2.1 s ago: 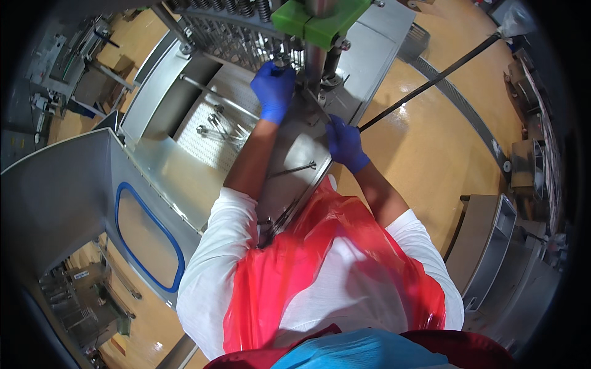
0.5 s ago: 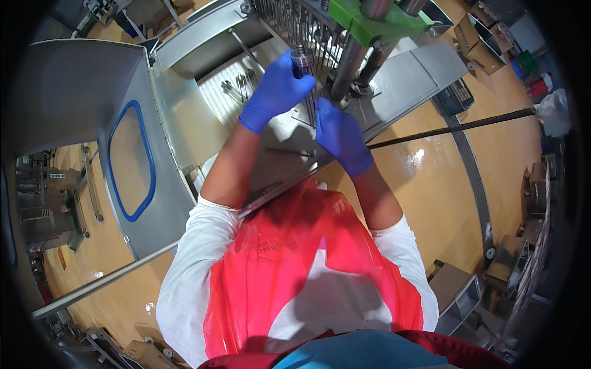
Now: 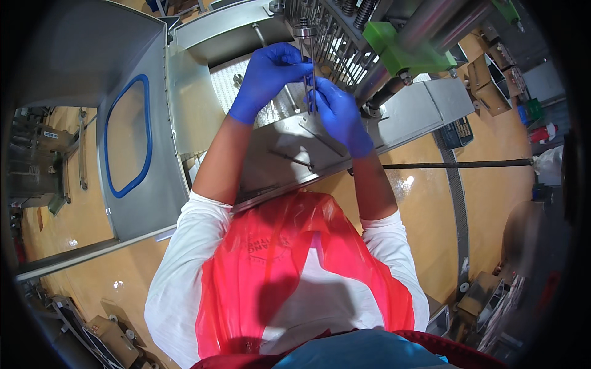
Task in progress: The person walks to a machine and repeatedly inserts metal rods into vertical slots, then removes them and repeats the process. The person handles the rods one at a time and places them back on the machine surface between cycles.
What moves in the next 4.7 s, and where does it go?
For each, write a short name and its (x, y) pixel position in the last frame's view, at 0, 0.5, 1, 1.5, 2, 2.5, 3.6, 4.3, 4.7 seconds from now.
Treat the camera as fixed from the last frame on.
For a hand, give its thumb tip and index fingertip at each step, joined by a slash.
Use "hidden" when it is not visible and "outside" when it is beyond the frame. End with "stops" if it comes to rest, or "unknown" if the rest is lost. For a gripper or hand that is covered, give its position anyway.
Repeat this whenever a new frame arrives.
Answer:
metal multi-prong injector needle rod: (307, 66) (295, 18) (301, 21) (309, 29) (310, 28) (304, 23) (300, 24) (314, 32) (312, 27)
left hand: (306, 68)/(303, 61) (299, 13)/(284, 10) (301, 16)/(295, 16) (307, 21)/(306, 20) (307, 20)/(305, 18) (311, 20)/(305, 18) (309, 20)/(302, 19) (312, 26)/(308, 25) (315, 20)/(308, 20)
right hand: (316, 94)/(311, 81) (341, 136)/(347, 122) (343, 136)/(352, 123) (342, 137)/(353, 123) (341, 137)/(352, 121) (336, 138)/(350, 123) (336, 136)/(350, 121) (338, 138)/(351, 124) (338, 138)/(349, 125)

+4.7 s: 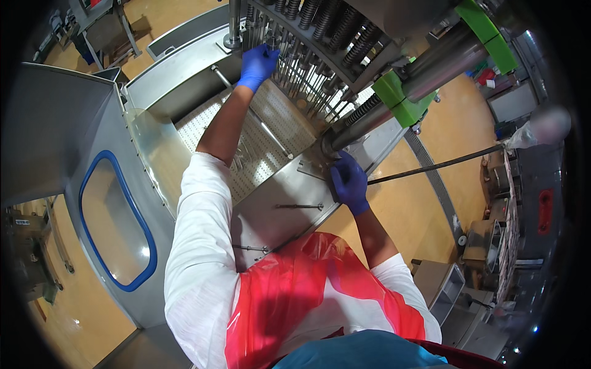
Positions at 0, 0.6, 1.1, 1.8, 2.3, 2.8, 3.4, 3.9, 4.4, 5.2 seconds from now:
metal multi-prong injector needle rod: (276, 60) (277, 69) (279, 62) (280, 62) (279, 63) (280, 69) (268, 61) (241, 48) (267, 51) (270, 61)
left hand: (279, 51)/(270, 52) (282, 62)/(275, 61) (284, 55)/(274, 50) (282, 53)/(275, 48) (285, 55)/(279, 53) (283, 66)/(275, 62) (271, 52)/(266, 52) (237, 26)/(237, 26) (273, 45)/(269, 43) (276, 53)/(269, 50)
right hand: (333, 170)/(339, 155) (330, 173)/(337, 159) (332, 171)/(338, 157) (332, 171)/(338, 158) (324, 181)/(330, 166) stops

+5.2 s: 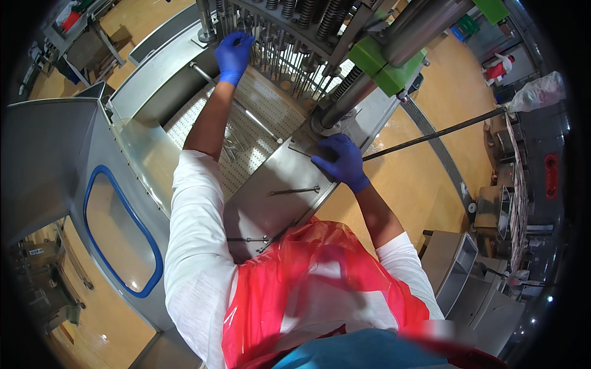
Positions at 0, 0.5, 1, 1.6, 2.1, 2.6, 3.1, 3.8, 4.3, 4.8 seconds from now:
left hand: (252, 38)/(245, 36) (252, 39)/(244, 38) (251, 37)/(242, 37) (246, 38)/(246, 43) (253, 36)/(251, 43) (252, 37)/(250, 45) (253, 40)/(251, 45) (257, 38)/(246, 41) (259, 44)/(251, 47) (261, 38)/(253, 35)

